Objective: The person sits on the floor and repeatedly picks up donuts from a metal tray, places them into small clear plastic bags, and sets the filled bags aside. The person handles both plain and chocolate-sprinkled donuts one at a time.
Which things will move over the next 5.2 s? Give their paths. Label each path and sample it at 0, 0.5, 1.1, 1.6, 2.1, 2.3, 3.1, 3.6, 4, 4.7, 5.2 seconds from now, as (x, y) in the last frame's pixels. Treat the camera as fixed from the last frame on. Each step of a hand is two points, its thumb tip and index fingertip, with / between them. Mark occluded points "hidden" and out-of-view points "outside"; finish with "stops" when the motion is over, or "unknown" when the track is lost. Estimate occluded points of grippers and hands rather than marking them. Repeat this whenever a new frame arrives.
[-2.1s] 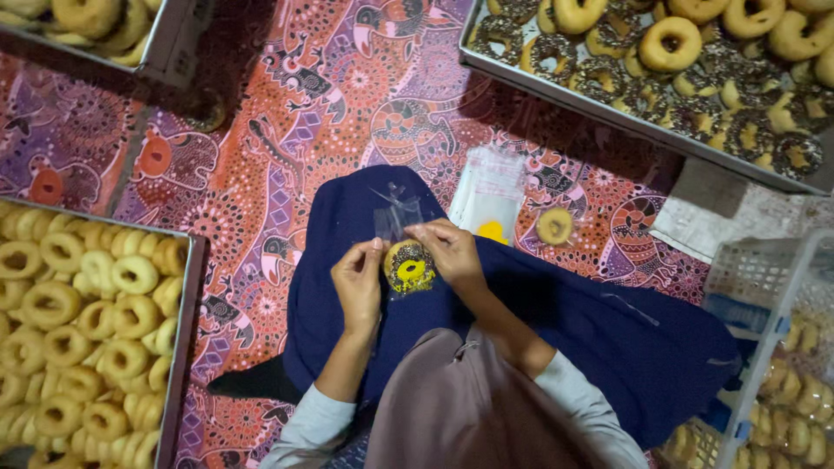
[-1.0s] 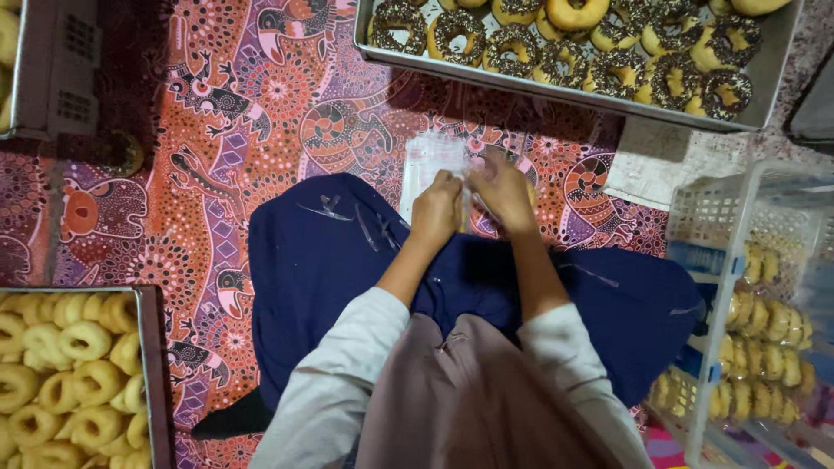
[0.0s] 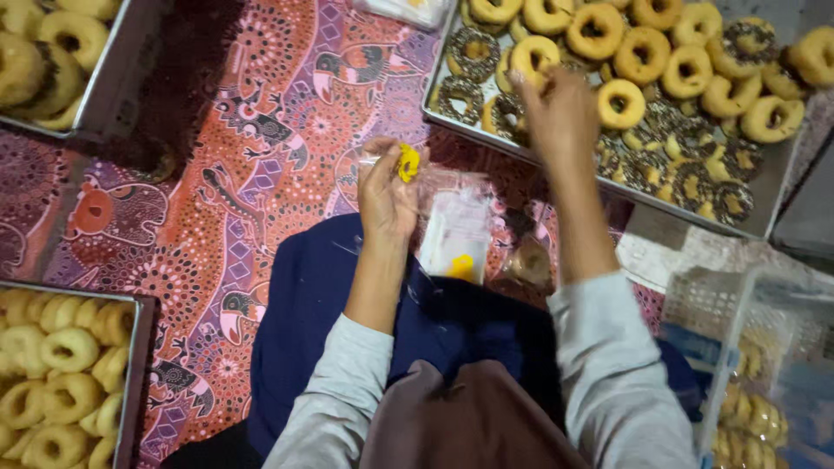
chocolate-sprinkled donut: (534, 60) (509, 196) (423, 225) (357, 321) (352, 315) (357, 312) (343, 273) (303, 281) (334, 306) (374, 284) (369, 280)
clear plastic bag with yellow logo: (405, 165) (382, 162) (405, 222) (356, 320) (350, 311) (354, 308) (342, 275) (305, 283) (330, 307) (376, 285) (374, 282)
left hand: (391, 154)/(386, 150) (351, 155)/(374, 145) (449, 314)/(425, 256) (340, 302)/(350, 295) (331, 306)/(336, 290) (334, 314)/(330, 303) (313, 282)/(321, 288) (293, 298)/(297, 305) (292, 302)/(300, 308) (328, 303)/(329, 313) (351, 298)/(346, 309)
right hand: (515, 83)/(546, 79) (490, 220)/(517, 166) (441, 256)/(443, 219) (364, 335)/(365, 331) (411, 268)/(411, 247) (384, 315)/(378, 283) (368, 273)/(366, 259) (378, 281)/(377, 280) (359, 311)/(352, 290) (397, 297)/(399, 302) (401, 286)/(400, 274)

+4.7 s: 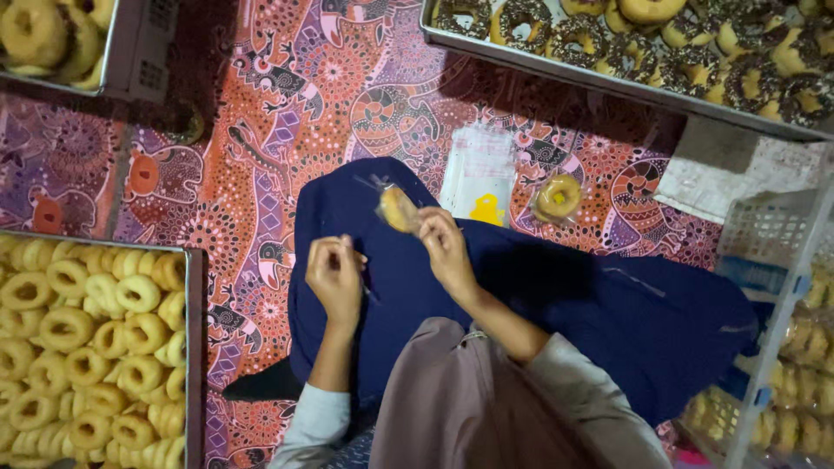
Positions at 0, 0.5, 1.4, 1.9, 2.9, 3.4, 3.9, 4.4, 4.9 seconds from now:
bagged donut: (555, 202) (555, 202) (563, 210) (707, 248) (819, 298) outside stops
bagged chocolate-sprinkled donut: (559, 195) (559, 195) (564, 200) (713, 232) (832, 301) outside stops
chocolate-sprinkled donut: (397, 208) (395, 206) (554, 186) (693, 216) hidden hidden hidden hidden hidden
clear plastic bag with yellow logo: (397, 206) (398, 206) (554, 186) (694, 213) hidden hidden hidden hidden hidden
chocolate-sprinkled donut: (650, 7) (650, 7) (650, 7) (650, 7) (650, 7) (650, 7) (650, 7) (650, 7) outside
clear plastic bag with yellow logo: hidden hidden hidden hidden (488, 158) (502, 158) (516, 169) (557, 153) (539, 90)
left hand: (347, 221)/(349, 231) (372, 219)/(369, 230) (534, 190)/(524, 192) (642, 219)/(632, 233) (492, 176)/(488, 173) (523, 168)/(521, 162) (521, 153)/(524, 151) (561, 134)/(561, 128) (512, 56)/(508, 51)
right hand: (420, 217)/(421, 223) (426, 211)/(425, 200) (553, 180)/(574, 162) (712, 235)/(700, 201) (826, 266)/(823, 287) (564, 148)/(580, 127) (600, 126)/(610, 100) (581, 143)/(580, 126) (651, 8)/outside

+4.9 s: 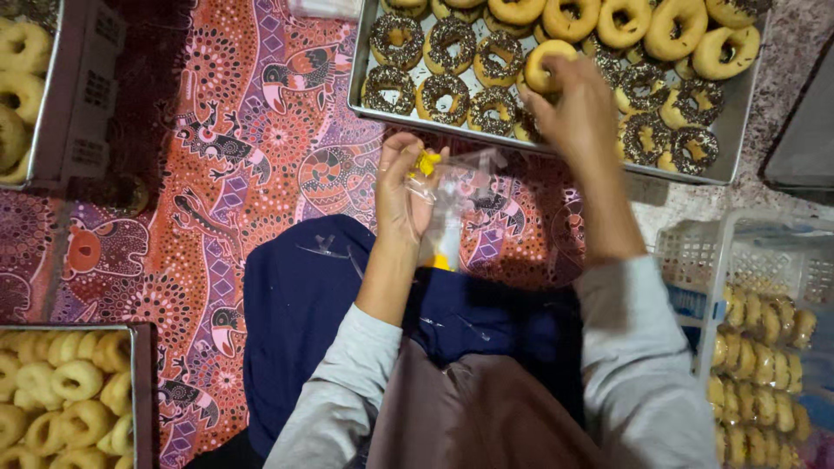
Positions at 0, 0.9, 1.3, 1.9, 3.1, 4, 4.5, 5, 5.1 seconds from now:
chocolate-sprinkled donut: (550, 65) (433, 183) (431, 190) (339, 322) (307, 256) (494, 215) (497, 211) stops
clear plastic bag with yellow logo: (440, 173) (417, 159) (419, 172) (341, 308) (312, 256) (490, 213) (495, 208) (500, 204) (500, 204)
clear plastic bag with yellow logo: hidden hidden hidden hidden hidden (417, 221) (417, 240) (403, 175) (380, 175)
left hand: (409, 147)/(406, 142) (380, 156)/(422, 125) (453, 261)/(384, 198) (321, 292)/(333, 284) (287, 283)/(295, 285) (424, 239)/(424, 234) (423, 222)/(428, 213) (390, 197)/(361, 160) (356, 158)/(342, 140)
right hand: (528, 99)/(545, 70) (441, 217)/(464, 167) (441, 216)/(457, 174) (345, 316)/(344, 310) (349, 258)/(348, 258) (452, 217)/(454, 213) (438, 232)/(433, 224) (415, 211)/(409, 176) (385, 225)/(370, 200)

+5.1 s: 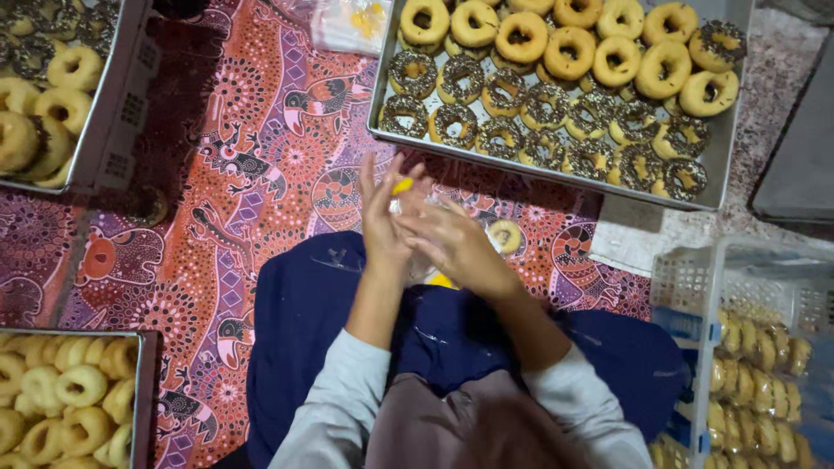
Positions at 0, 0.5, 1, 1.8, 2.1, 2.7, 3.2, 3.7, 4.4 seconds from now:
chocolate-sprinkled donut: (460, 79) (475, 67) (421, 77) (366, 198) (368, 222) (425, 310) (439, 282) (401, 280) (346, 280)
clear plastic bag with yellow logo: (408, 198) (367, 173) (361, 175) (359, 193) (363, 216) (420, 302) (437, 283) (396, 288) (343, 277)
left hand: (385, 182)/(371, 166) (337, 163)/(354, 160) (331, 169)/(351, 163) (394, 190)/(409, 177) (387, 263)/(359, 233) (378, 291)/(371, 275) (421, 311)/(431, 279) (383, 279)/(385, 265) (378, 327)/(292, 291)
right hand: (413, 243)/(400, 218) (460, 89)/(499, 73) (412, 101)/(448, 65) (367, 222)/(365, 185) (376, 238)/(375, 205) (407, 257)/(405, 246) (431, 292)/(427, 274) (402, 297)/(396, 270) (353, 287)/(355, 282)

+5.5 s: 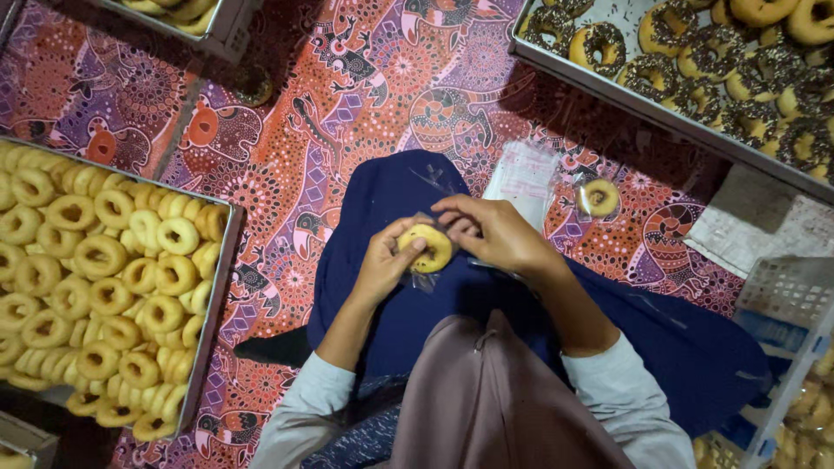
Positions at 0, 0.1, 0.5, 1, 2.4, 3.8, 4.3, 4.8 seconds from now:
chocolate-sprinkled donut: (425, 248) (425, 253) (433, 246) (423, 260) (423, 268) (417, 231) (425, 243) (439, 229)
clear plastic bag with yellow logo: (424, 250) (424, 256) (432, 248) (425, 258) (422, 250) (415, 218) (425, 232) (442, 228)
left hand: (425, 241)/(431, 224) (428, 246)/(435, 228) (423, 240)/(432, 229) (409, 234)/(425, 234) (413, 227)/(427, 229) (398, 214)/(403, 195) (413, 219)/(419, 217) (441, 228)/(440, 232)
right hand: (454, 238)/(436, 210) (459, 238)/(437, 209) (452, 231)/(443, 225) (450, 238)/(434, 236) (440, 257)/(433, 261) (457, 258)/(459, 211) (455, 221)/(443, 211) (474, 234)/(481, 226)

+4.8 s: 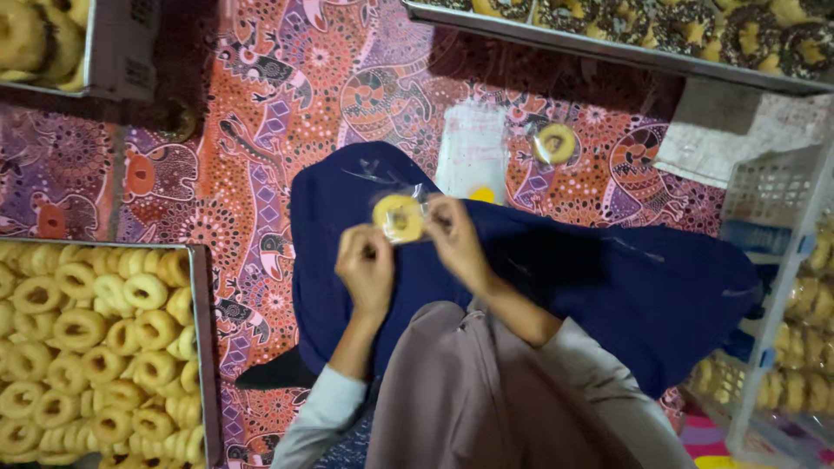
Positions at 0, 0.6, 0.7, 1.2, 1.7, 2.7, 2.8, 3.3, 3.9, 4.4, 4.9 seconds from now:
chocolate-sprinkled donut: (399, 218) (545, 138) (560, 151) stops
clear plastic bag with yellow logo: (401, 216) (541, 135) (560, 150) stops
chocolate-sprinkled donut: outside outside outside outside outside (443, 103) (446, 86) (415, 157) (356, 251) (367, 241) (373, 251)
clear plastic bag with yellow logo: hidden (470, 141) (473, 136) (488, 93) (395, 72) (402, 59) (399, 57) (385, 153) (346, 241) (351, 237) (362, 239)
left hand: (378, 230)/(379, 234) (478, 163)/(478, 158) (487, 144)/(487, 137) (496, 140)/(502, 125) (364, 51)/(370, 54) (372, 56)/(396, 15) (405, 63)/(447, 31) (410, 191)/(394, 167) (321, 227)/(327, 227) (343, 230)/(346, 219) (286, 234)/(322, 214)
right hand: (425, 220)/(431, 208) (541, 113)/(562, 89) (506, 123)/(508, 112) (488, 118)/(488, 88) (520, 4)/outside (440, 138)/(449, 81) (439, 123)/(445, 63) (435, 179)/(412, 148) (337, 259)/(336, 249) (352, 211)/(331, 188) (375, 233)/(362, 222)

